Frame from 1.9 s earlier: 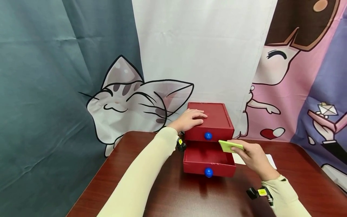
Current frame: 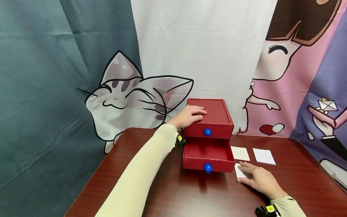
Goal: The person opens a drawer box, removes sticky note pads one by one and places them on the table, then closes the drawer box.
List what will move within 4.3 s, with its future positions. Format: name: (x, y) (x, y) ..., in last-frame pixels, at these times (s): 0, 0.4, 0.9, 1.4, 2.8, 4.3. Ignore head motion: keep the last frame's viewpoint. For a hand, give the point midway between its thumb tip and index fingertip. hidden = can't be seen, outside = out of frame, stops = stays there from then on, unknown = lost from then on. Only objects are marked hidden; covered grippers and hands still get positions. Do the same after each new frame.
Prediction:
red drawer with blue knob: (208, 162) (208, 162) (208, 162) (208, 162) (207, 160) (208, 153)
right hand: (238, 174) (237, 175) (238, 177) (240, 159) (200, 173) (203, 162)

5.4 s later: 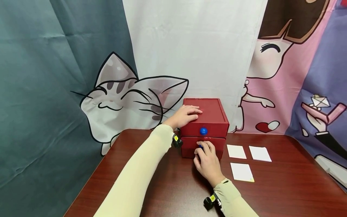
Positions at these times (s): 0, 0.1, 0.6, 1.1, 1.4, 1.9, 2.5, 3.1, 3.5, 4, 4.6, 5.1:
red drawer with blue knob: (202, 154) (202, 154) (202, 154) (202, 154) (202, 154) (202, 153) (202, 158) (202, 163) (203, 167) stops
right hand: (197, 155) (196, 154) (196, 154) (204, 151) (201, 153) (199, 157) (199, 165) (200, 173) (201, 177) (201, 173) (205, 165) (206, 164)

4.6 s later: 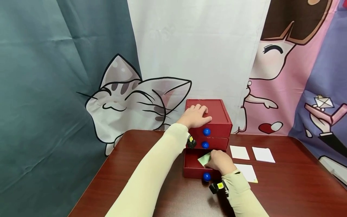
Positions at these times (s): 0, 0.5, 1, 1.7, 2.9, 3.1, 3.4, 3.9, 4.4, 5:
pale green sticky note pad: (208, 160) (208, 159) (208, 160) (211, 155) (220, 155) (226, 151) (237, 150) (258, 154) (267, 166) (269, 172)
right hand: (208, 165) (209, 164) (210, 163) (211, 161) (218, 155) (224, 150) (237, 147) (257, 150) (270, 160) (272, 165)

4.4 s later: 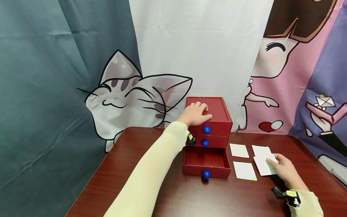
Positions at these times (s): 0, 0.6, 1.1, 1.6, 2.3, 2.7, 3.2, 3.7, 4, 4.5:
red drawer with blue knob: (207, 166) (207, 166) (207, 166) (207, 166) (207, 166) (207, 166) (206, 166) (205, 161) (205, 159) (205, 156)
pale green sticky note pad: (267, 165) (269, 170) (270, 171) stops
right hand: (270, 159) (272, 163) (267, 167) (265, 170) (254, 163) (223, 172) (203, 177) (202, 170) (202, 167) (201, 162)

